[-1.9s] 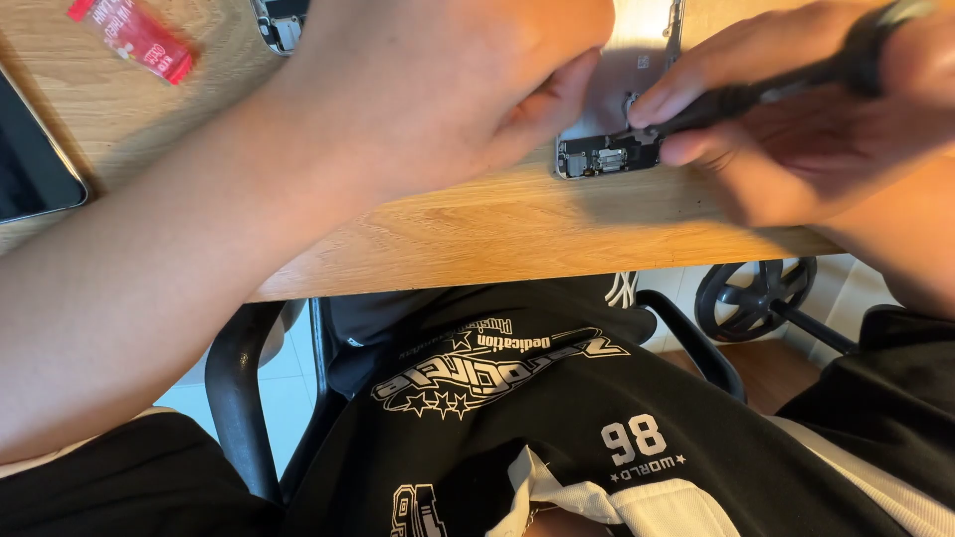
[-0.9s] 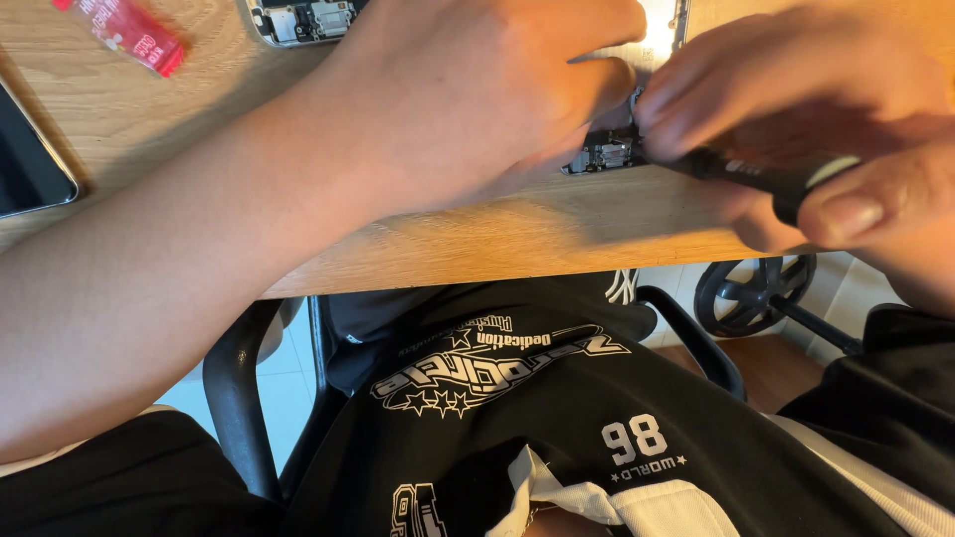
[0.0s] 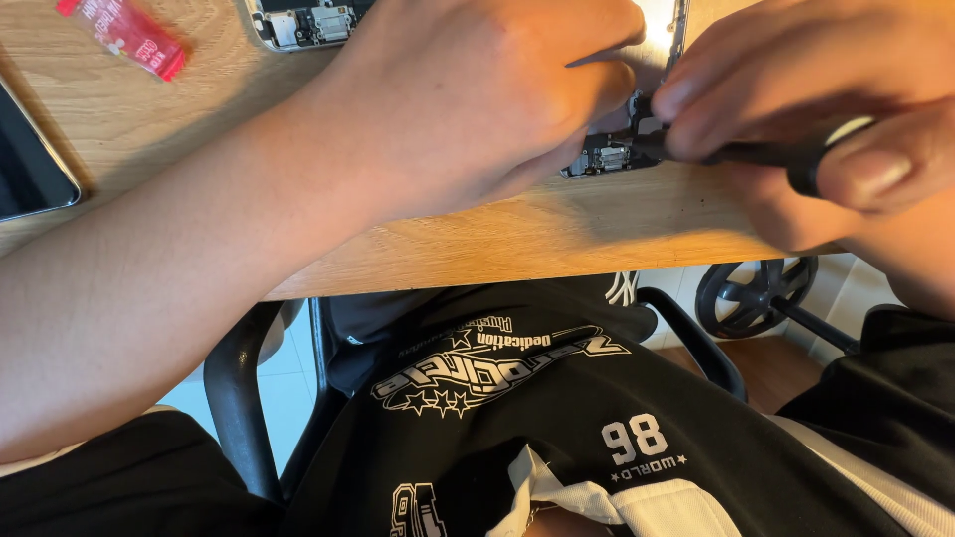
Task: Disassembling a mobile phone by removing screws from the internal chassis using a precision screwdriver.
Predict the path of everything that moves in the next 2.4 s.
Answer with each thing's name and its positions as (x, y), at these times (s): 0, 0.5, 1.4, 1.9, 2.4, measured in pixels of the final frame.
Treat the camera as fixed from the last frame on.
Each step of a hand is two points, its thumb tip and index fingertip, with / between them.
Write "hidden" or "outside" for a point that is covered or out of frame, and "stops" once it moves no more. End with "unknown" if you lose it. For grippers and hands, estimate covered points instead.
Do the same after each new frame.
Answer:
black precision screwdriver: (749, 152) (741, 127) (784, 134) (762, 161) (765, 188)
right hand: (845, 203)/(752, 137) (669, 173)/(696, 107) (700, 165)/(698, 134) (697, 178)/(831, 199) (727, 216)/(734, 175)

